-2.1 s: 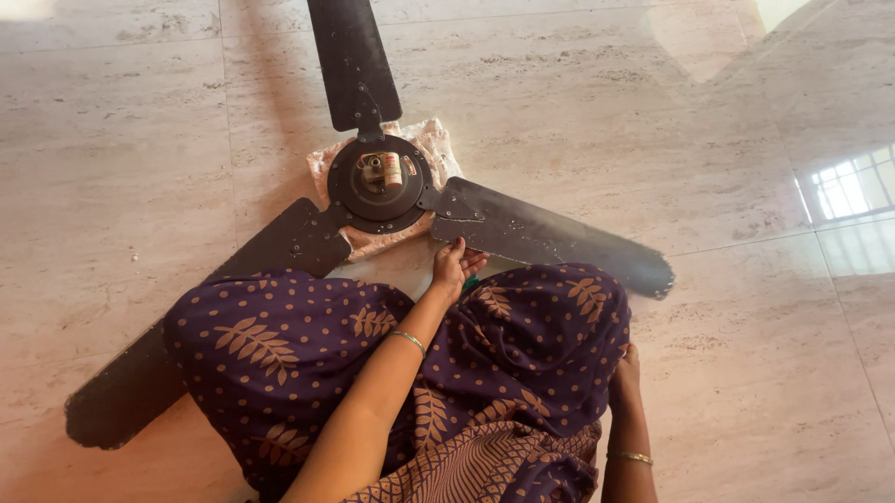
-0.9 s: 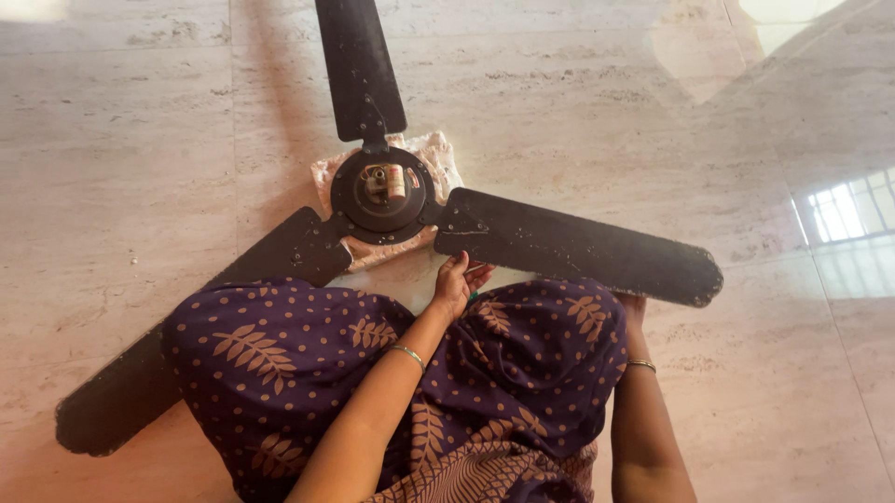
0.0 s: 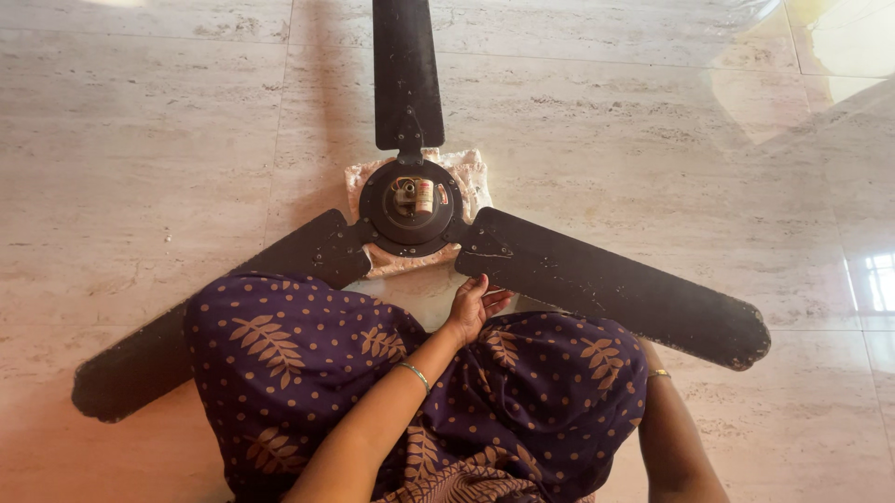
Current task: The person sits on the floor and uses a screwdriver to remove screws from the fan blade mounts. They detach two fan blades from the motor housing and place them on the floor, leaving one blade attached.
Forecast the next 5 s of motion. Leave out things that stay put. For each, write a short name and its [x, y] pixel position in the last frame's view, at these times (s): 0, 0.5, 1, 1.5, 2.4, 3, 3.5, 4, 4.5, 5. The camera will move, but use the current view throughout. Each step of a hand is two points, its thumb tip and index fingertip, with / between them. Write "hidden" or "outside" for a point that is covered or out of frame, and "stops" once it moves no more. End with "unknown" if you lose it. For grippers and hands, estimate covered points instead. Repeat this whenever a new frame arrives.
dark fan blade: [613, 286] [609, 290] [599, 289] [590, 296] [591, 290] stops
left hand: [485, 273]/[492, 281] [486, 270]/[492, 280] [488, 271]/[494, 280] [445, 271]/[450, 271] [466, 272]/[479, 267] [464, 270]/[474, 265] stops
right hand: [628, 269]/[624, 266] [631, 312]/[612, 312] [657, 399]/[655, 377] [598, 282]/[607, 273] [467, 226]/[467, 217] [465, 223]/[463, 215] [459, 221]/[458, 217] stops

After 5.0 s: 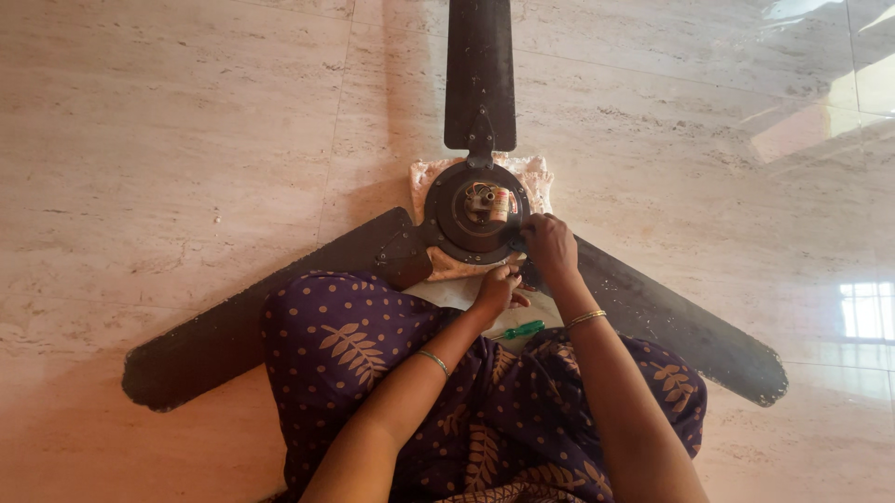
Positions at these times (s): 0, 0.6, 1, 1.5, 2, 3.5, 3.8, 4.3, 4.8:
right hand: [524, 229]/[525, 228] [523, 227]/[525, 225] [523, 224]/[525, 226] [521, 228]/[527, 227] [521, 228]/[530, 225] [550, 197]/[550, 194] [542, 224]/[541, 217] [517, 245]/[516, 242] [512, 244]/[518, 243]

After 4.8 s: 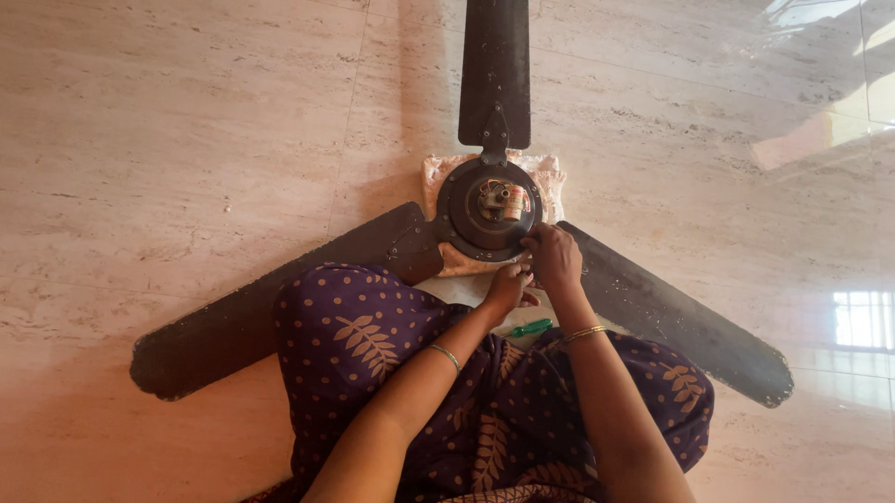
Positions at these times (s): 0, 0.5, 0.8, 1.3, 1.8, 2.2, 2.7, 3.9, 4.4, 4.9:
green-handled screwdriver: [529, 328] [529, 328] [529, 328] [529, 328] [529, 328] [529, 328] [523, 322] [550, 245] [544, 243] [538, 241]
left hand: [529, 273]/[536, 267] [529, 272]/[539, 269] [530, 272]/[539, 270] [530, 270]/[537, 273] [530, 270]/[539, 270] [531, 269]/[535, 273] [487, 252]/[479, 240] [492, 267]/[476, 213] stops
right hand: [524, 239]/[531, 239] [524, 239]/[535, 239] [525, 240]/[536, 239] [525, 237]/[534, 233] [527, 237]/[542, 233] [531, 317]/[540, 302] [529, 323]/[528, 315] [562, 241]/[552, 240] [553, 244]/[547, 231] [537, 238]/[563, 243]

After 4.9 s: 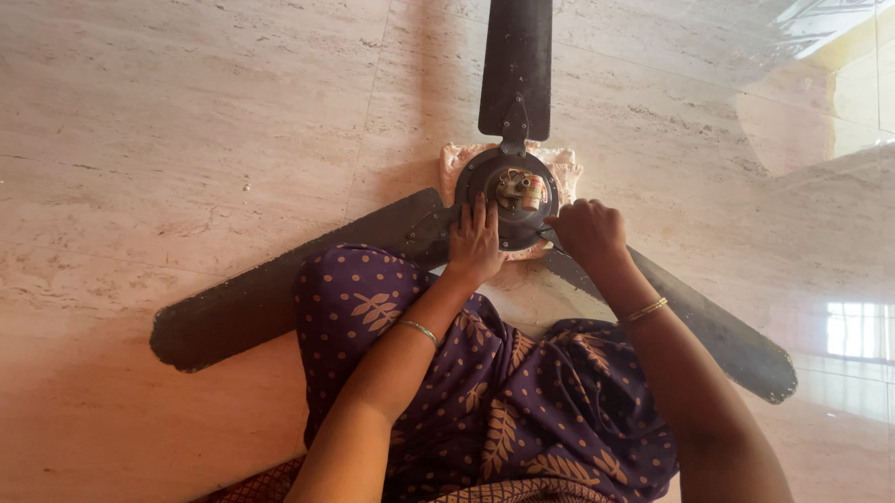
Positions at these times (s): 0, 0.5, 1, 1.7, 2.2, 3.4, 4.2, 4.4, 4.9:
green-handled screwdriver: [550, 228] [550, 227] [549, 228] [576, 209] [570, 212] [563, 213] stops
right hand: [549, 225]/[574, 231] [552, 220]/[569, 229] [551, 223]/[570, 229] [584, 211]/[580, 205] [584, 208]/[574, 206] [577, 209]/[577, 202] [582, 210]/[582, 207] [570, 221]/[579, 203] [566, 211]/[576, 212]

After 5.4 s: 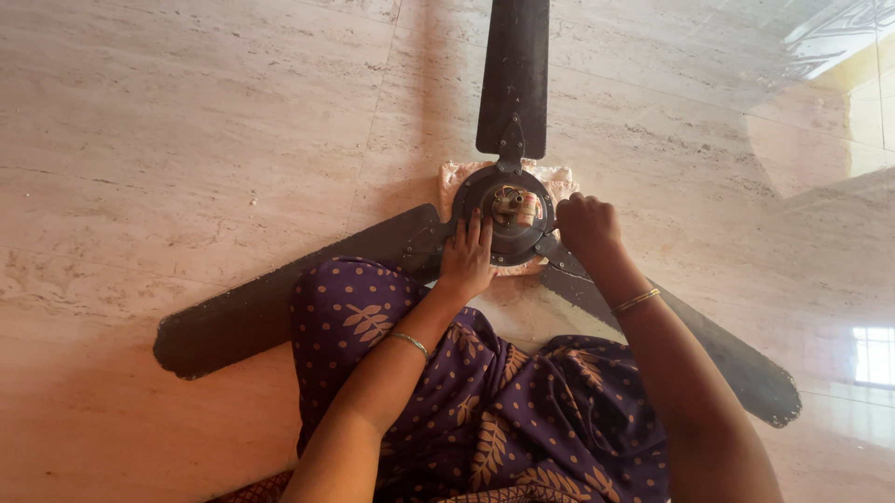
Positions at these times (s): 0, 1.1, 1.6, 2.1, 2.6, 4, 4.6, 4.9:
green-handled screwdriver: [554, 229] [555, 230] [553, 234] [561, 235] [555, 237] [540, 243] [547, 237] [559, 227]
left hand: [494, 270]/[486, 217] [490, 271]/[484, 217] [484, 266]/[485, 220] [467, 267]/[456, 210] [445, 248]/[429, 202] [438, 250]/[424, 205] stops
right hand: [560, 225]/[568, 221] [570, 226]/[571, 225] [567, 232]/[568, 231] [577, 237]/[562, 231] [567, 242]/[555, 235] [541, 244]/[554, 244] [542, 248]/[561, 238] [565, 232]/[562, 225]

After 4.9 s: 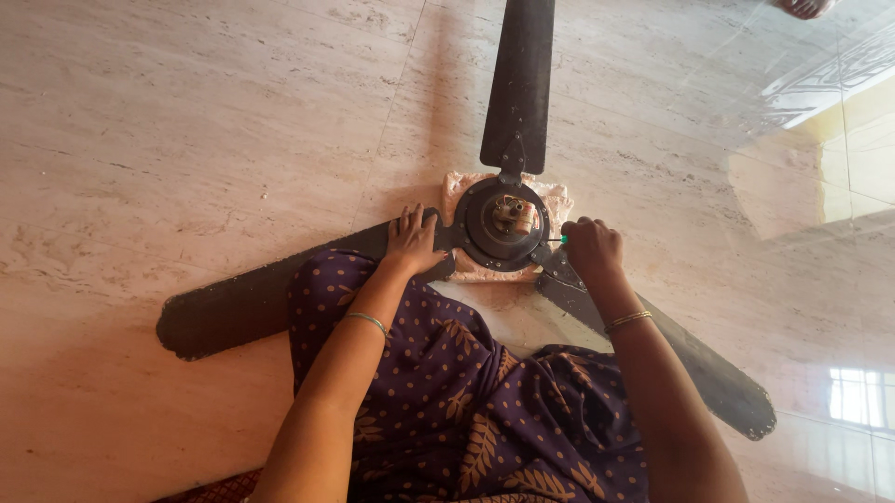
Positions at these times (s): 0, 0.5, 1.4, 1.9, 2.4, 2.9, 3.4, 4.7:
green-handled screwdriver: [562, 239] [562, 240] [553, 239] [555, 251] [547, 259] [552, 253] [543, 256] [524, 326]
left hand: [445, 256]/[431, 211] [446, 256]/[432, 212] [446, 256]/[434, 212] [446, 255]/[434, 211] [446, 255]/[435, 211] [446, 256]/[434, 213] [446, 259]/[434, 212] [424, 270]/[437, 211]
right hand: [567, 244]/[564, 237] [568, 246]/[568, 240] [569, 234]/[564, 234] [568, 251]/[563, 253] [563, 261]/[565, 263] [562, 255]/[566, 257] [559, 260]/[560, 263] [523, 334]/[527, 321]

